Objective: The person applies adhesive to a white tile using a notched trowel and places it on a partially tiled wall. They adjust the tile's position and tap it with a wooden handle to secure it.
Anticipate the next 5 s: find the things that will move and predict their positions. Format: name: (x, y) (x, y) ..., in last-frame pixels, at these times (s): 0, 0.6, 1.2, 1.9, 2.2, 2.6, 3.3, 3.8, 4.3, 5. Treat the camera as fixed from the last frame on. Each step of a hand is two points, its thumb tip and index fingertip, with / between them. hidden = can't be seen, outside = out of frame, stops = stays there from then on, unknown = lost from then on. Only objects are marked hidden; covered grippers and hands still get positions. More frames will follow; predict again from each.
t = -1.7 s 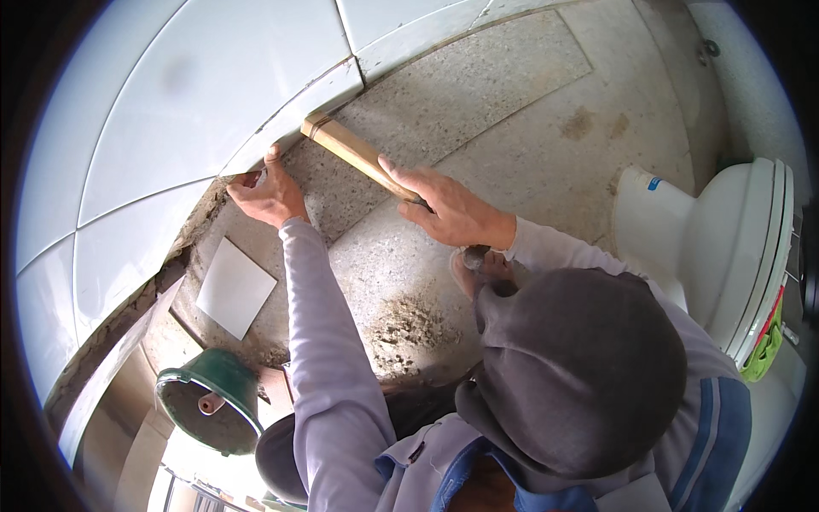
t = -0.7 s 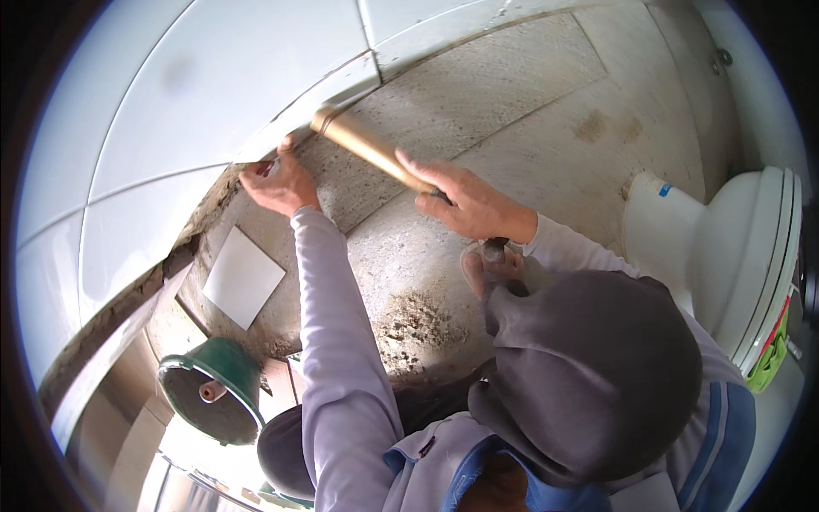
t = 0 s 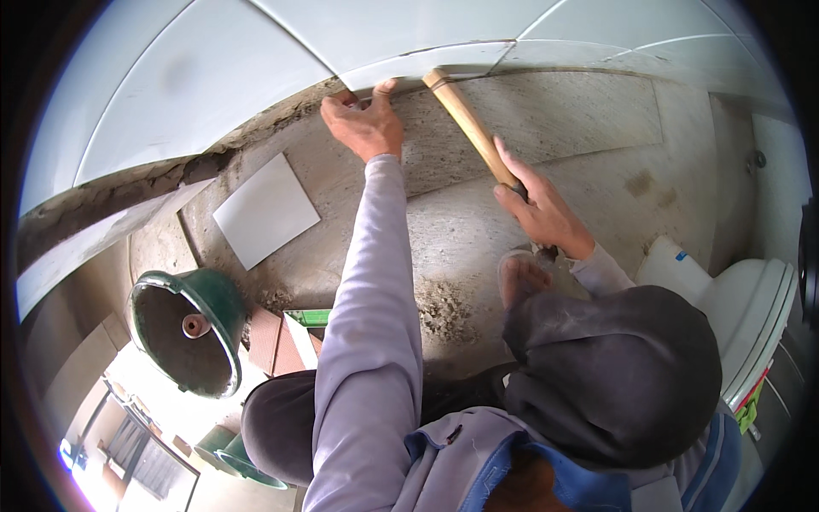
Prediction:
hammer with wooden handle: (486, 147) (481, 146) (473, 150) (474, 150) (468, 153) (477, 146) (481, 150) (474, 147) stops
left hand: (395, 81)/(354, 101) (384, 87)/(350, 106) (376, 85)/(345, 107) (380, 79)/(341, 105) (379, 79)/(340, 106) (380, 77)/(342, 105) (379, 87)/(352, 101) (390, 87)/(361, 100) (385, 94)/(361, 104) (387, 93)/(356, 102)
right hand: (496, 190)/(496, 141) (495, 194)/(496, 147) (485, 195)/(487, 146) (482, 196)/(483, 144) (480, 196)/(479, 148) (486, 191)/(490, 138) (498, 197)/(497, 149) (494, 195)/(495, 154) (488, 197)/(488, 158) (487, 196)/(488, 158)

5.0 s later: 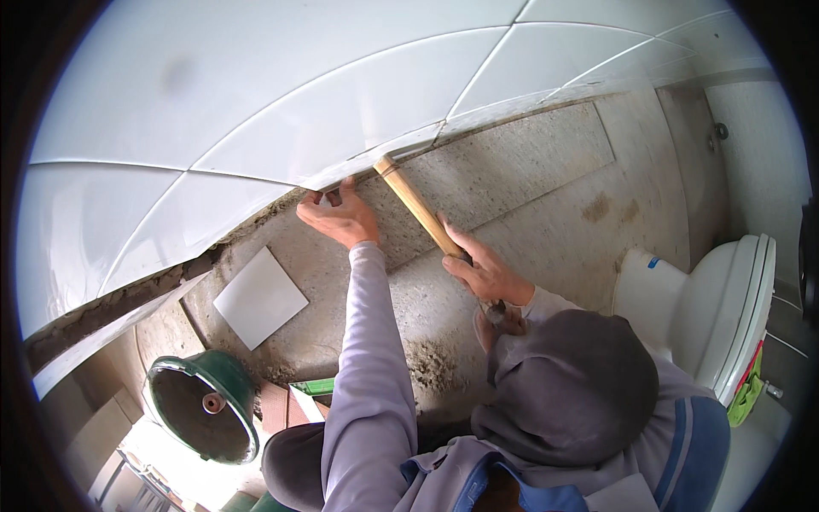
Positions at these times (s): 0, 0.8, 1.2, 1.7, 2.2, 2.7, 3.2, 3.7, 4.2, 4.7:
hammer with wooden handle: (430, 224) (432, 225) (437, 218) (445, 219) (516, 239) (518, 260) (512, 268) (511, 267) (541, 267) (547, 259)
left hand: (348, 180)/(322, 192) (353, 177)/(326, 191) (352, 174)/(322, 185) (353, 174)/(323, 184) (456, 238)/(437, 201) (451, 232)/(439, 197) (441, 235)/(430, 197) (438, 236)/(426, 198) (475, 226)/(471, 186) (477, 221)/(474, 177)
right hand: (447, 263)/(445, 226) (448, 261)/(441, 219) (455, 255)/(450, 212) (460, 252)/(453, 211) (528, 278)/(530, 238) (535, 301)/(536, 260) (523, 312)/(524, 272) (523, 308)/(526, 269) (543, 298)/(547, 267) (550, 288)/(554, 258)

